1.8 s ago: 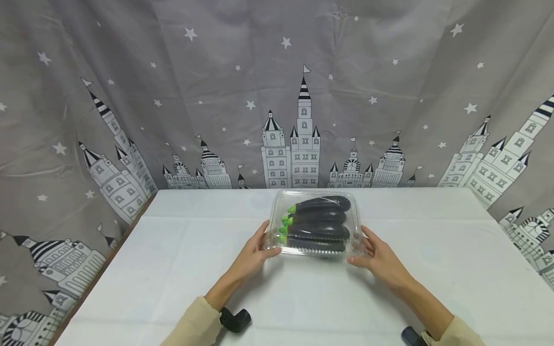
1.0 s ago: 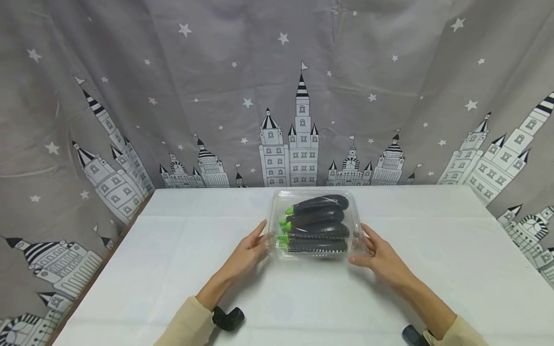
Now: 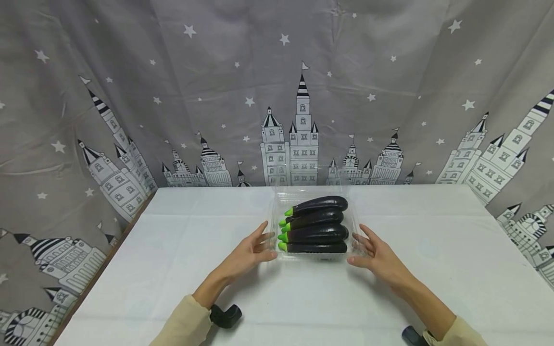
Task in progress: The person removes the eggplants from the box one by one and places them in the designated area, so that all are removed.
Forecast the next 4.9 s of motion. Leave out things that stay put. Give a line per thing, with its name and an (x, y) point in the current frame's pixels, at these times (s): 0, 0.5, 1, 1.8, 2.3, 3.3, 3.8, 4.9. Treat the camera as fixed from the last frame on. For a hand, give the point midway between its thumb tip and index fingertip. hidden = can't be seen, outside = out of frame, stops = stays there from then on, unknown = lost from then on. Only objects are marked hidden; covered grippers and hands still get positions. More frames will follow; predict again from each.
right hand: (343, 238) (344, 238) (344, 238) (344, 221) (316, 211) (302, 222) (299, 227) (301, 235)

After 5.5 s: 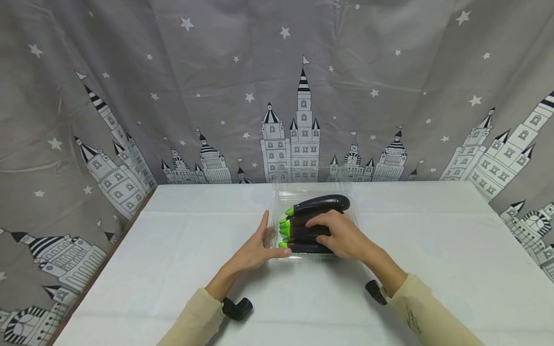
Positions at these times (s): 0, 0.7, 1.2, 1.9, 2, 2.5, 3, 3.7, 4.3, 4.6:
dark purple eggplant: (315, 234) (315, 236) (315, 234) (316, 226) (318, 225) (333, 219) (345, 219) (375, 220) (375, 236) (373, 239)
right hand: (301, 232) (303, 234) (304, 233) (307, 227) (308, 226) (320, 221) (329, 221) (359, 218) (358, 230) (356, 232)

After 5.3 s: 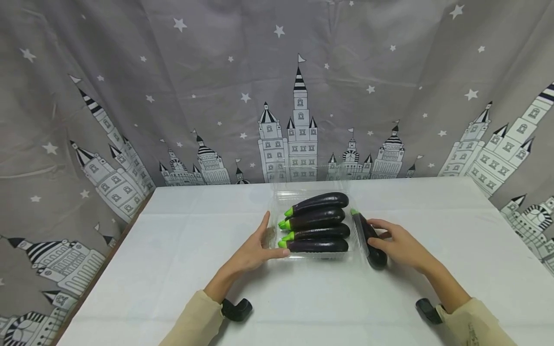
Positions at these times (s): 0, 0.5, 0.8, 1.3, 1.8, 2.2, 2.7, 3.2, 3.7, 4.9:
right hand: (355, 231) (356, 232) (359, 234) (358, 232) (365, 226) (366, 222) (347, 218) (323, 214) (309, 204) (299, 215)

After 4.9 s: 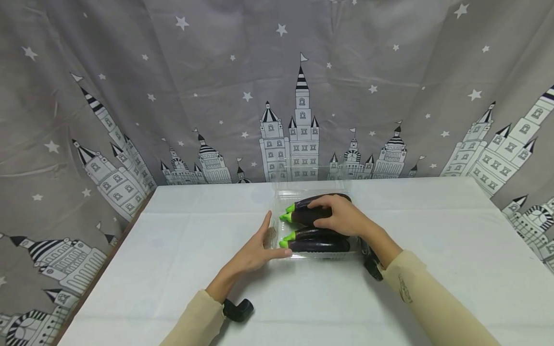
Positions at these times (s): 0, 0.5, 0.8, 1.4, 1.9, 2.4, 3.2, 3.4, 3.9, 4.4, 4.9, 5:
dark purple eggplant: (314, 216) (314, 218) (315, 218) (315, 221) (315, 221) (318, 220) (339, 215) (350, 215) (369, 218) (390, 227) (392, 235) (392, 236)
right hand: (300, 215) (300, 219) (302, 218) (304, 222) (302, 224) (303, 223) (324, 216) (333, 214) (356, 213) (377, 218) (375, 226) (374, 227)

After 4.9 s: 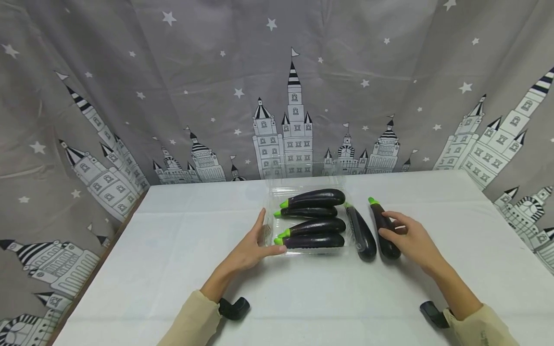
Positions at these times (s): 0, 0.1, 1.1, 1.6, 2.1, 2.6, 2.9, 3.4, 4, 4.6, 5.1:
right hand: (369, 221) (368, 223) (368, 229) (366, 228) (367, 228) (366, 227) (366, 226) (369, 223) (362, 207) (334, 199) (316, 195)

